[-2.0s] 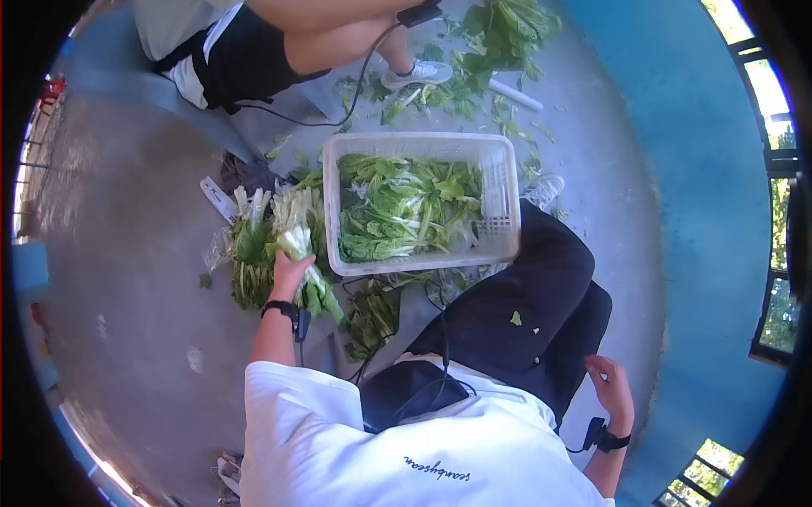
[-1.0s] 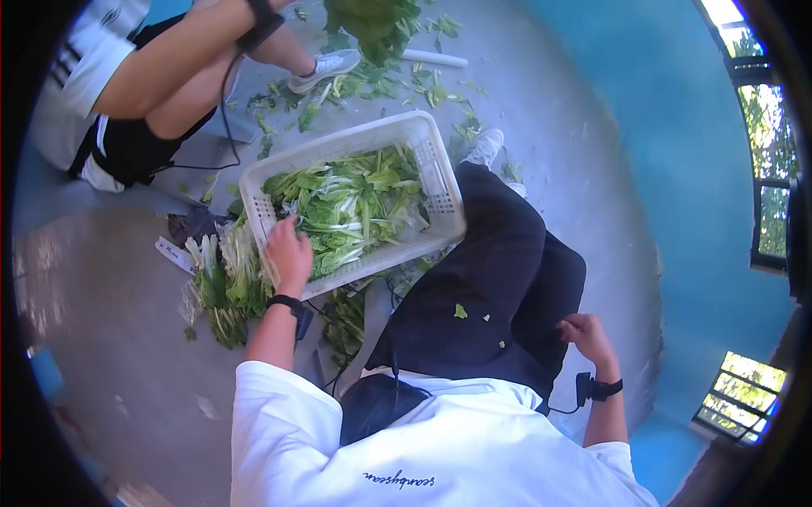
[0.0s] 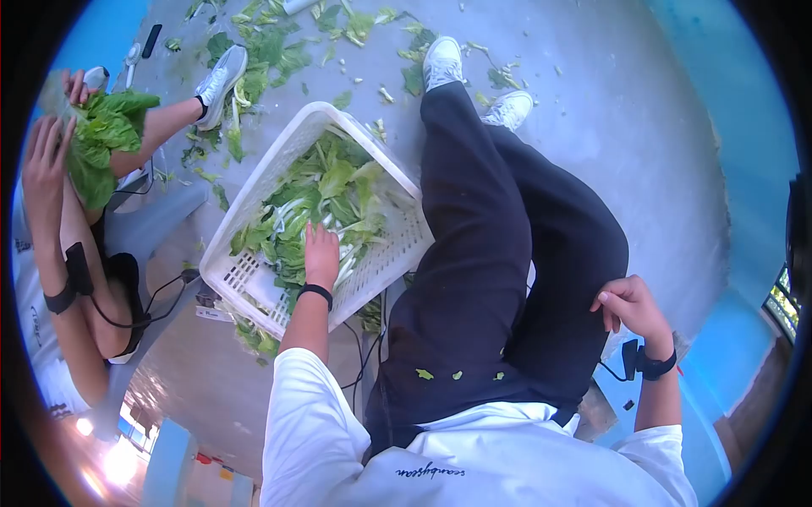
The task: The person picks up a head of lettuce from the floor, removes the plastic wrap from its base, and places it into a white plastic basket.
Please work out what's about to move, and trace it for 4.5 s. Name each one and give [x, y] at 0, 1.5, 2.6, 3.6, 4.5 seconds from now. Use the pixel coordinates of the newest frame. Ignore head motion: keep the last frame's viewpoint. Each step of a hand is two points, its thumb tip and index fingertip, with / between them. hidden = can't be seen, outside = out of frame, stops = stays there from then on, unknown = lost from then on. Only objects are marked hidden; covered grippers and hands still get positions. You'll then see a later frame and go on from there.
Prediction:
bunch of loose lettuce leaves: hidden [316, 237] [283, 294] [511, 460] [642, 373]
left hand: [331, 247]/[331, 234] [327, 254]/[328, 235] [288, 309]/[276, 290] [512, 470]/[526, 448] [329, 274]/[322, 265]
right hand: [602, 293]/[597, 312] [600, 286]/[594, 307] [602, 353]/[589, 356] [530, 464]/[529, 456] [722, 325]/[703, 343]

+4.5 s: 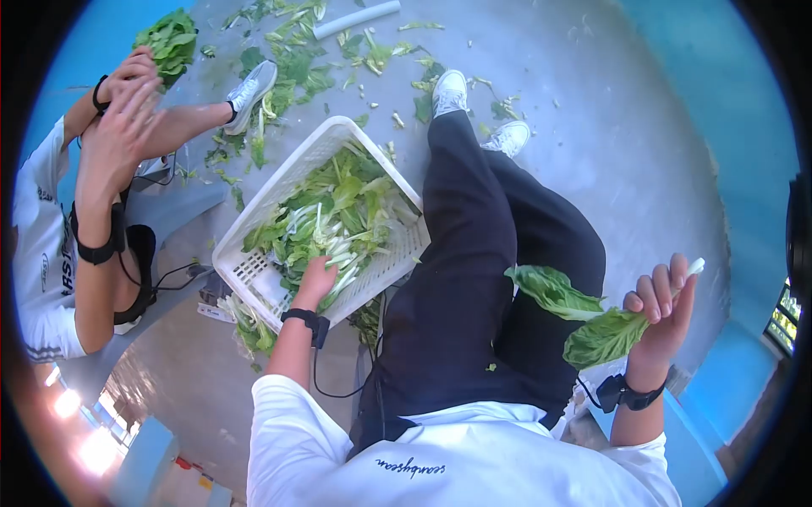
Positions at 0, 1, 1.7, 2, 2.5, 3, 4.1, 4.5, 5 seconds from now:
bunch of loose lettuce leaves: [622, 324] [579, 413] [555, 453] [565, 452] [589, 340] [587, 304] [581, 432] [559, 471] [508, 470]
left hand: [334, 267]/[329, 260] [333, 291]/[333, 279] [433, 397]/[442, 373] [318, 280]/[318, 275] [340, 284]/[337, 273] [345, 271]/[344, 258] [327, 302]/[314, 301] [275, 322]/[270, 320] [429, 448]/[423, 448]
right hand: [694, 270]/[677, 287] [635, 369]/[616, 364] [601, 443]/[582, 443] [602, 462]/[583, 449] [653, 337]/[634, 326] [652, 287]/[631, 290] [641, 412]/[618, 415] [614, 467]/[596, 466] [495, 468]/[492, 446]

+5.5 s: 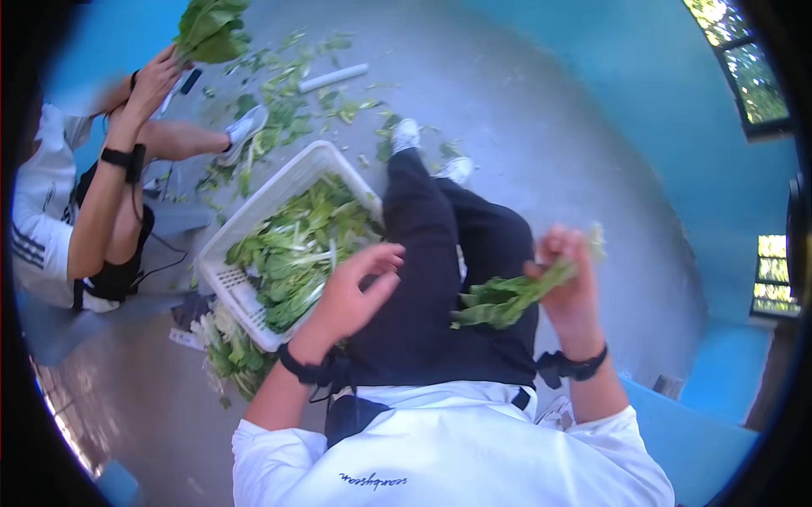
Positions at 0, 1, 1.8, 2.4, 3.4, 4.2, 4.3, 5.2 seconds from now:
bunch of loose lettuce leaves: [527, 290] [532, 199] [513, 289] [528, 267] [529, 254] [556, 336] [540, 330] [528, 210]
left hand: [393, 282]/[397, 251] [321, 241]/[318, 234] [487, 309]/[490, 284] [317, 268]/[315, 260] [329, 238]/[321, 240] [474, 326]/[482, 311] [453, 320]/[459, 306] [314, 264]/[306, 256]
right hand: [583, 237]/[569, 252] [579, 166]/[571, 177] [507, 270]/[492, 255] [584, 234]/[570, 231] [557, 217]/[552, 207] [587, 301]/[572, 276] [575, 293]/[559, 268] [554, 178]/[551, 183]

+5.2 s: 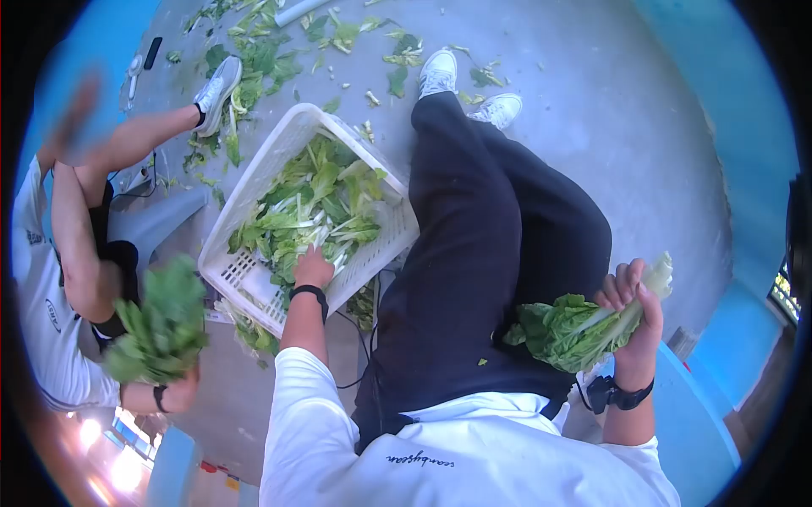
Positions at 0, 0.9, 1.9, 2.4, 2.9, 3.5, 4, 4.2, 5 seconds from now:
bunch of loose lettuce leaves: [593, 324] [528, 449] [562, 367] [558, 382] [557, 442] [558, 447] [585, 432] [585, 404] [562, 426]
left hand: [328, 266]/[319, 252] [492, 448]/[519, 440] [324, 292]/[323, 290] [319, 298]/[316, 293] [298, 330]/[295, 324] [476, 451]/[477, 455] [491, 441]/[500, 449] [463, 427]/[462, 436] [503, 452]/[523, 449]
right hand: [642, 286]/[635, 284] [544, 433]/[524, 411] [600, 331]/[596, 316] [594, 346]/[589, 334] [582, 417]/[574, 407] [579, 430]/[562, 411] [622, 403]/[613, 393] [634, 368]/[623, 355] [590, 402]/[585, 390]

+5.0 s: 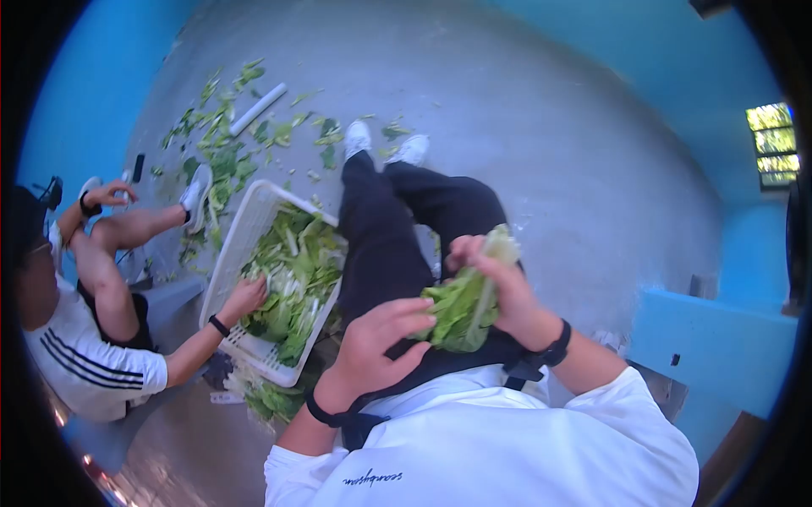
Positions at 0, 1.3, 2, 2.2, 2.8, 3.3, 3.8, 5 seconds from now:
bunch of loose lettuce leaves: [469, 297] [441, 224] [463, 322] [466, 329] [450, 293] [436, 230] [441, 251] [473, 316]
left hand: [421, 340]/[429, 321] [306, 307]/[304, 303] [367, 304]/[352, 276] [439, 313]/[435, 296] [288, 302]/[287, 296] [309, 322]/[310, 316] [296, 316]/[293, 314] [377, 322]/[376, 294]
right hand: [476, 257]/[471, 253] [462, 178]/[464, 184] [454, 294]/[440, 291] [453, 301]/[445, 295] [452, 246]/[445, 238] [446, 183]/[446, 185] [451, 199]/[449, 200] [489, 276]/[470, 242]

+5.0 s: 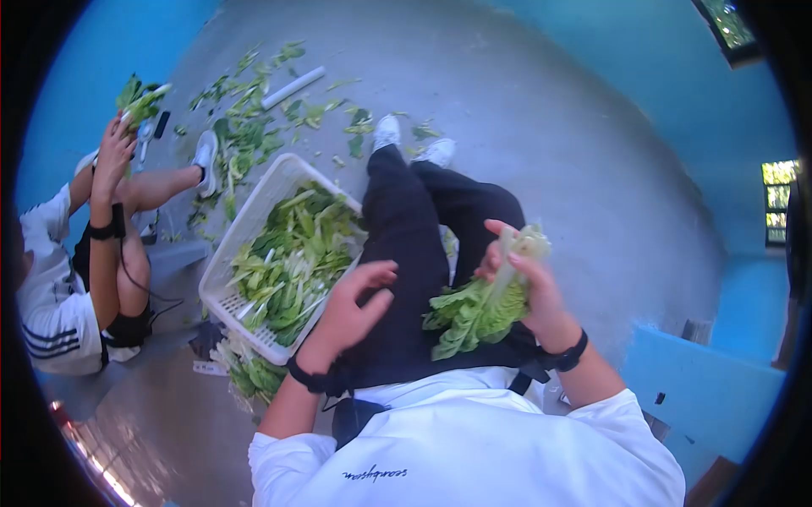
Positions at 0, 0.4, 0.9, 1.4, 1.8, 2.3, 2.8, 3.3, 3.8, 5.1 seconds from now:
bunch of loose lettuce leaves: [491, 297] [471, 275] [465, 225] [461, 258] [532, 322] [499, 323] [525, 273] [495, 244] [480, 208] [498, 302]
left hand: [388, 298]/[392, 268] [293, 320]/[288, 310] [298, 307]/[296, 300] [289, 316]/[288, 315] [291, 309]/[291, 301] [447, 345]/[464, 306] [321, 266]/[314, 238] [283, 303]/[277, 298] [286, 290]/[280, 282] [456, 295]/[466, 269]
right hand: [512, 257]/[494, 225] [498, 228]/[496, 220] [490, 177]/[491, 176] [490, 225]/[496, 221] [555, 287]/[551, 283] [499, 285]/[466, 264] [544, 234]/[547, 225] [527, 199]/[525, 174] [507, 162]/[506, 153] [493, 276]/[484, 264]

